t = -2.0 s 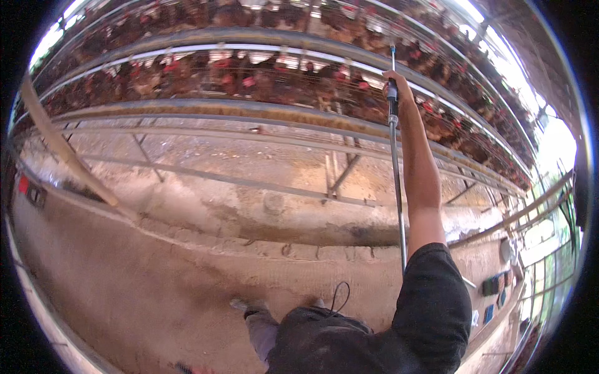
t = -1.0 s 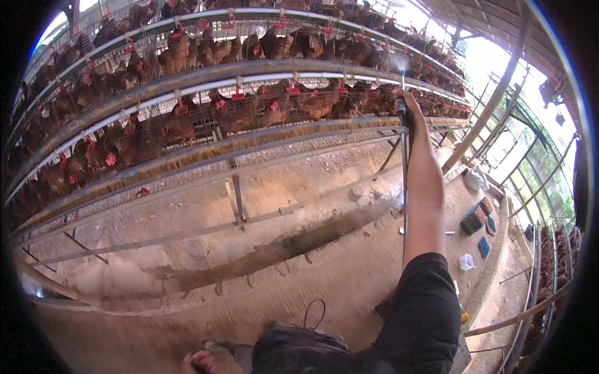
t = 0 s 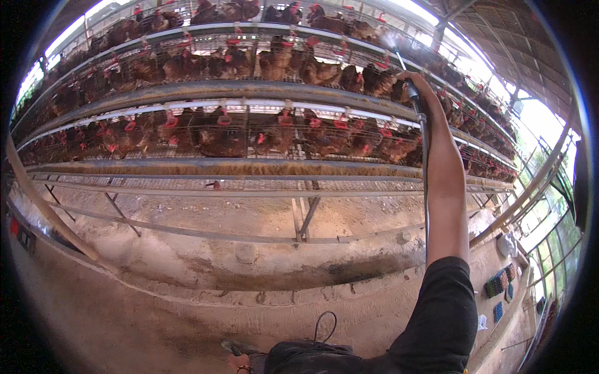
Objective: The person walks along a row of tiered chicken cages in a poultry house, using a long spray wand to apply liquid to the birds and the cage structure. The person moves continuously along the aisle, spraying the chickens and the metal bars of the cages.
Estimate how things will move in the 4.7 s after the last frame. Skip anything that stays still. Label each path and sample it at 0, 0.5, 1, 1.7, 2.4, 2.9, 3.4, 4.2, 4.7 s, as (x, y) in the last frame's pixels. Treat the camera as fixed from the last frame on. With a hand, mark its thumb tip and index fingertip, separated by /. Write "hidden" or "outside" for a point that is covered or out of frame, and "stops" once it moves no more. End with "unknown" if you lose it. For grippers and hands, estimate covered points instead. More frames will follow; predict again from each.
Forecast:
spray wand with black grip and blue nozzle: (409, 82) (265, 51) (142, 65) (68, 100) (59, 208) (58, 228) (70, 257) (32, 219) (32, 196)
black sprayer pump lever: (237, 354) (192, 356) (165, 357) (126, 359) (95, 357) hidden hidden hidden hidden
left hand: (241, 358)/(231, 357) (196, 355)/(191, 356) (166, 352)/(164, 355) (80, 355)/(86, 353) (92, 349)/(94, 353) unknown
right hand: (398, 73)/(401, 78) (249, 48)/(255, 53) (131, 68)/(137, 69) (63, 104)/(67, 104) (56, 213)/(61, 204) (56, 232)/(61, 227) (68, 247)/(69, 252) (31, 217)/(34, 219) (31, 190)/(32, 195)

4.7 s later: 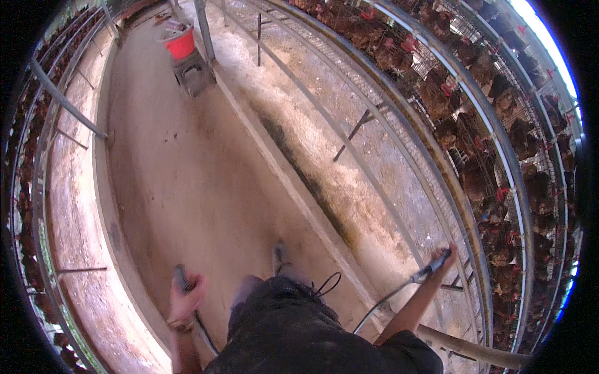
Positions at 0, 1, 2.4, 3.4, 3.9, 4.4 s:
spray wand with black grip and blue nozzle: (447, 252) (314, 70) outside (393, 25) (469, 108) (516, 215)
black sprayer pump lever: (186, 288) (181, 189) (188, 145) (206, 183) (228, 187) (275, 193)
left hand: (196, 284)/(195, 279) (186, 182)/(182, 186) (192, 140)/(186, 144) (211, 182)/(207, 183) (235, 187)/(235, 190) (285, 192)/(280, 188)
right hand: (456, 243)/(448, 249) (313, 63)/(314, 66) outside (390, 14)/(390, 19) (469, 97)/(468, 104) (517, 206)/(514, 213)

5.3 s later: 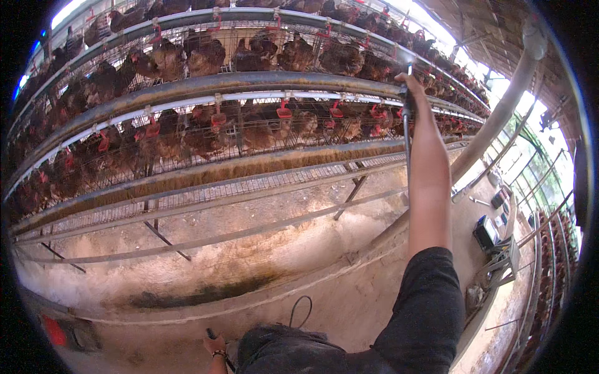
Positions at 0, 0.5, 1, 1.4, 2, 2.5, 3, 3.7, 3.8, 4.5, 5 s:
spray wand with black grip and blue nozzle: (408, 89) (359, 47) (251, 29) (143, 42) (44, 109) hidden hidden hidden hidden (37, 282) hidden
black sprayer pump lever: (214, 340) (215, 342) (208, 354) (189, 368) outside outside outside hidden hidden hidden hidden
left hand: (217, 333)/(206, 336) (220, 342)/(212, 343) (213, 352)/(205, 355) (186, 364)/(183, 367) outside unknown
right hand: (395, 72)/(399, 81) (345, 34)/(351, 41) (232, 21)/(237, 26) (128, 44)/(139, 45) (33, 108)/(38, 109) unknown

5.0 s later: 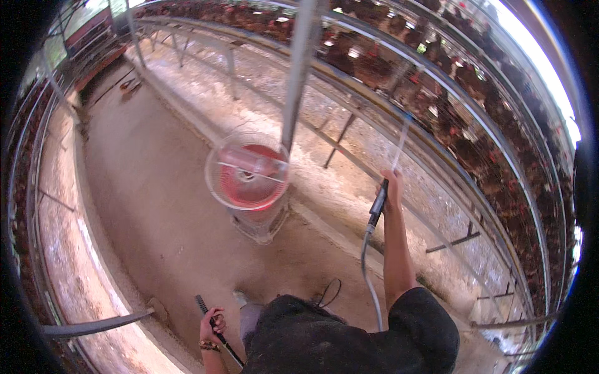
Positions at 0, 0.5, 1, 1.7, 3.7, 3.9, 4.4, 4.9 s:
spray wand with black grip and blue nozzle: (390, 175) (223, 158) (195, 79) (169, 50) (161, 31) (156, 32) (152, 29) (151, 23)
black sprayer pump lever: (213, 323) (136, 312) (101, 234) (111, 132) (98, 77) (116, 88) (98, 66) (123, 84)
left hand: (211, 309)/(220, 312) (128, 305)/(139, 309) (102, 230)/(105, 232) (114, 127)/(114, 131) (104, 74)/(103, 76) (118, 86)/(117, 87) (103, 65)/(104, 65) (125, 82)/(124, 84)
right hand: (385, 171)/(386, 171) (193, 170)/(220, 159) (182, 83)/(200, 78) (170, 47)/(176, 46) (161, 31)/(161, 32) (155, 32)/(156, 33) (150, 29)/(153, 29) (149, 23)/(151, 24)

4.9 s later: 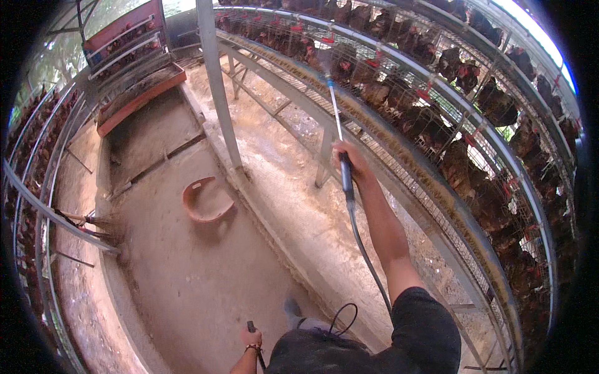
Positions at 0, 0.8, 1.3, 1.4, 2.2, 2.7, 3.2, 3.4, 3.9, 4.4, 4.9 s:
spray wand with black grip and blue nozzle: (342, 145) (481, 136) (544, 256) (548, 266) hidden hidden hidden hidden hidden hidden hidden
black sprayer pump lever: (253, 335) (242, 365) outside outside outside hidden hidden hidden hidden outside outside
left hand: (254, 327)/(251, 328) (253, 357)/(247, 355) outside outside outside outside outside outside outside outside outside/(365, 373)
right hand: (336, 144)/(339, 149) (479, 112)/(480, 119) (550, 242)/(548, 244) (553, 252)/(551, 258) unknown

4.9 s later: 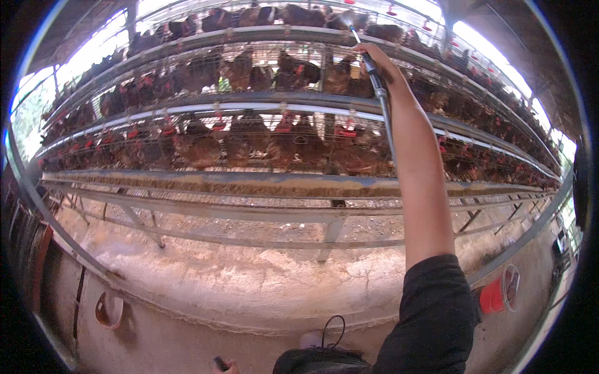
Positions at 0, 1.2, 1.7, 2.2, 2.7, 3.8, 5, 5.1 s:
spray wand with black grip and blue nozzle: (366, 58) (89, 106) (61, 166) (54, 204) (62, 215) (35, 250) (36, 198) (35, 198)
black sprayer pump lever: (223, 366) (139, 355) (128, 360) hidden hidden hidden hidden hidden
left hand: (234, 358)/(229, 358) (139, 350)/(138, 353) (126, 354)/(126, 356) unknown
right hand: (352, 47)/(360, 54) (83, 101)/(84, 102) (58, 161)/(61, 162) (52, 204)/(55, 203) (61, 211)/(63, 215) (34, 247)/(35, 250) (35, 196)/(36, 197) (34, 196)/(35, 197)

